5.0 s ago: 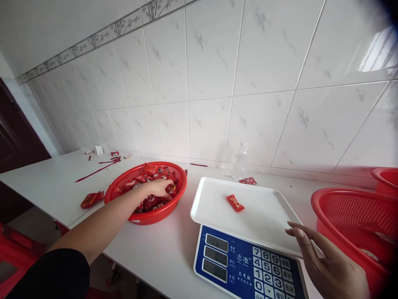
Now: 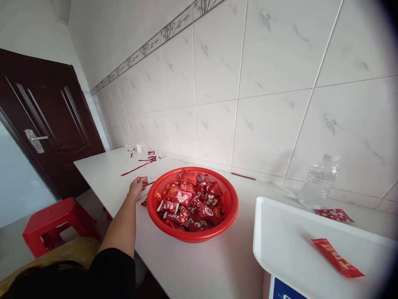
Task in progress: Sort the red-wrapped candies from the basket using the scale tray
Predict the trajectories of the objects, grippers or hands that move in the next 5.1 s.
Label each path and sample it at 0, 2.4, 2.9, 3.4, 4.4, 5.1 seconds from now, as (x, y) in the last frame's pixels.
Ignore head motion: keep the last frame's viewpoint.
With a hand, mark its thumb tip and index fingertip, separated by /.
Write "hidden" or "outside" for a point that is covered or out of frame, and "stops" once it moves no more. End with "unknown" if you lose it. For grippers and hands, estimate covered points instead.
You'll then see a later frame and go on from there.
red packet with pink heart: (182, 197) (208, 198) (267, 219) outside outside outside
red polka-dot candy: hidden hidden hidden hidden (234, 200) (335, 194)
red and gold candy packet: (142, 181) (143, 209) (143, 209) hidden hidden hidden
left hand: (148, 180)/(147, 179) (220, 207)/(218, 204) (282, 213)/(272, 210) (215, 203)/(213, 196) (235, 207)/(230, 197) (359, 208)/(338, 189)

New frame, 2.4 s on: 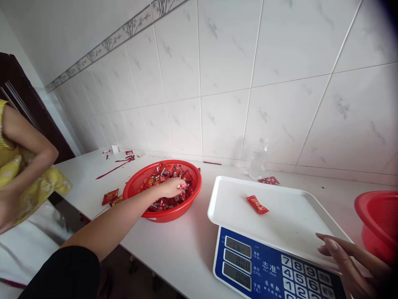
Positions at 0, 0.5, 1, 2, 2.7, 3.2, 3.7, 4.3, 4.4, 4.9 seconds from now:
red packet with pink heart: (181, 185) (220, 191) (306, 237) (301, 237) stops
red polka-dot candy: hidden hidden hidden (192, 180) (254, 165) (291, 183) stops
left hand: (188, 189)/(187, 187) (224, 182)/(220, 183) (183, 186)/(182, 182) (194, 185)/(192, 179) (268, 171)/(261, 161) (175, 188)/(173, 187) (164, 210)/(171, 201) (173, 182)/(170, 181) (170, 195)/(169, 189) (177, 181)/(172, 178)

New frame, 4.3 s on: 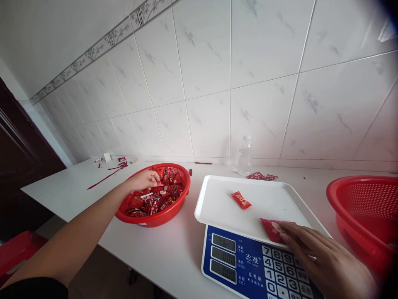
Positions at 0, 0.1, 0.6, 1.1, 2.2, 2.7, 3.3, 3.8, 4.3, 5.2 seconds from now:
dark red candy with checkered ends: hidden hidden (158, 180) (195, 187) (242, 209) stops
red polka-dot candy: hidden hidden hidden hidden hidden hidden hidden (174, 178) (219, 184) (253, 164)
red candy with white label: hidden hidden hidden hidden hidden hidden hidden (168, 191) (211, 200) (238, 191)
left hand: (161, 187)/(159, 185) (158, 199)/(158, 193) (164, 185)/(160, 182) (195, 192)/(198, 178) (179, 181)/(180, 178) unknown
right hand: (284, 239)/(277, 224) (284, 240)/(278, 225) (284, 239)/(277, 225) (286, 235)/(279, 226) (298, 240)/(294, 216) (306, 243)/(298, 229) (304, 243)/(296, 230) (302, 243)/(295, 233) (304, 236)/(294, 228) (305, 234)/(295, 230)

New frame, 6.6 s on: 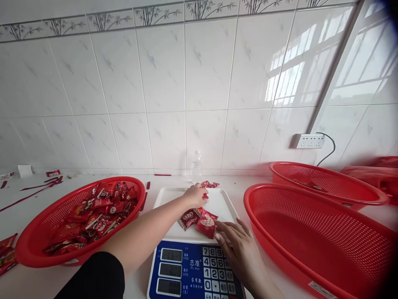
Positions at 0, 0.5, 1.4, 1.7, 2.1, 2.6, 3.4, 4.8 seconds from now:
red packet with yellow lettering: hidden hidden hidden (116, 224) (117, 219) (125, 191) (217, 199) (207, 205)
dark red packet with white edge: hidden hidden hidden hidden (109, 212) (105, 189) (170, 203) (166, 188)
left hand: (209, 199)/(208, 192) (194, 191)/(194, 185) (113, 219)/(114, 215) (104, 236)/(114, 218) (108, 226)/(114, 215) (116, 197)/(117, 188) (175, 210)/(179, 197) (171, 195)/(172, 185)
right hand: (217, 233)/(213, 223) (218, 234)/(213, 226) (220, 243)/(217, 230) (215, 241)/(213, 230) (219, 242)/(218, 233) (216, 238)/(215, 233) (216, 194)/(216, 191) (199, 224)/(195, 217)

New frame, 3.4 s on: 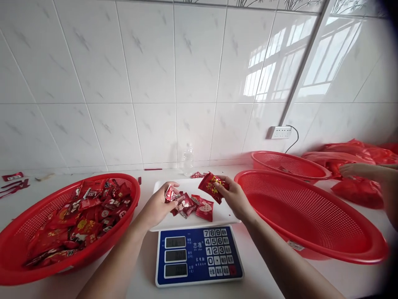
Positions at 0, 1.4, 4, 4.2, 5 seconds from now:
red packet with yellow lettering: (213, 186) (202, 193) stops
dark red packet with white edge: (171, 194) (170, 179) (230, 214) stops
left hand: (177, 200)/(179, 188) (175, 185)/(174, 176) unknown
right hand: (214, 181)/(212, 179) (201, 211)/(196, 204) (227, 220)/(224, 212) (227, 220)/(224, 212) (229, 217)/(225, 211)

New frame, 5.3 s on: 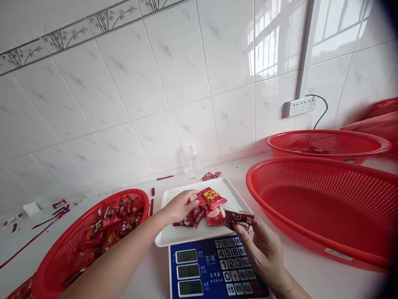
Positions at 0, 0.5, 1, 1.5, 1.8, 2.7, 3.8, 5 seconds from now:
red packet with pink heart: (215, 216) (215, 216) (215, 216) (215, 216) hidden hidden hidden (225, 216)
dark red packet with white edge: (238, 219) (240, 219) (207, 265) (146, 222) (144, 221) (141, 223) (143, 224) (154, 230)
left hand: (200, 201)/(202, 193) (219, 212)/(210, 192) (222, 284)/(221, 243) (142, 213)/(150, 211) (143, 215)/(151, 214) (141, 215)/(150, 215) (143, 216)/(152, 214) (159, 224)/(161, 219)
right hand: (235, 224)/(231, 219) (238, 223)/(232, 221) (217, 269)/(200, 251) (208, 210)/(200, 203) (200, 207)/(190, 203) (203, 220)/(201, 201) (189, 222)/(187, 203) (220, 222)/(218, 210)

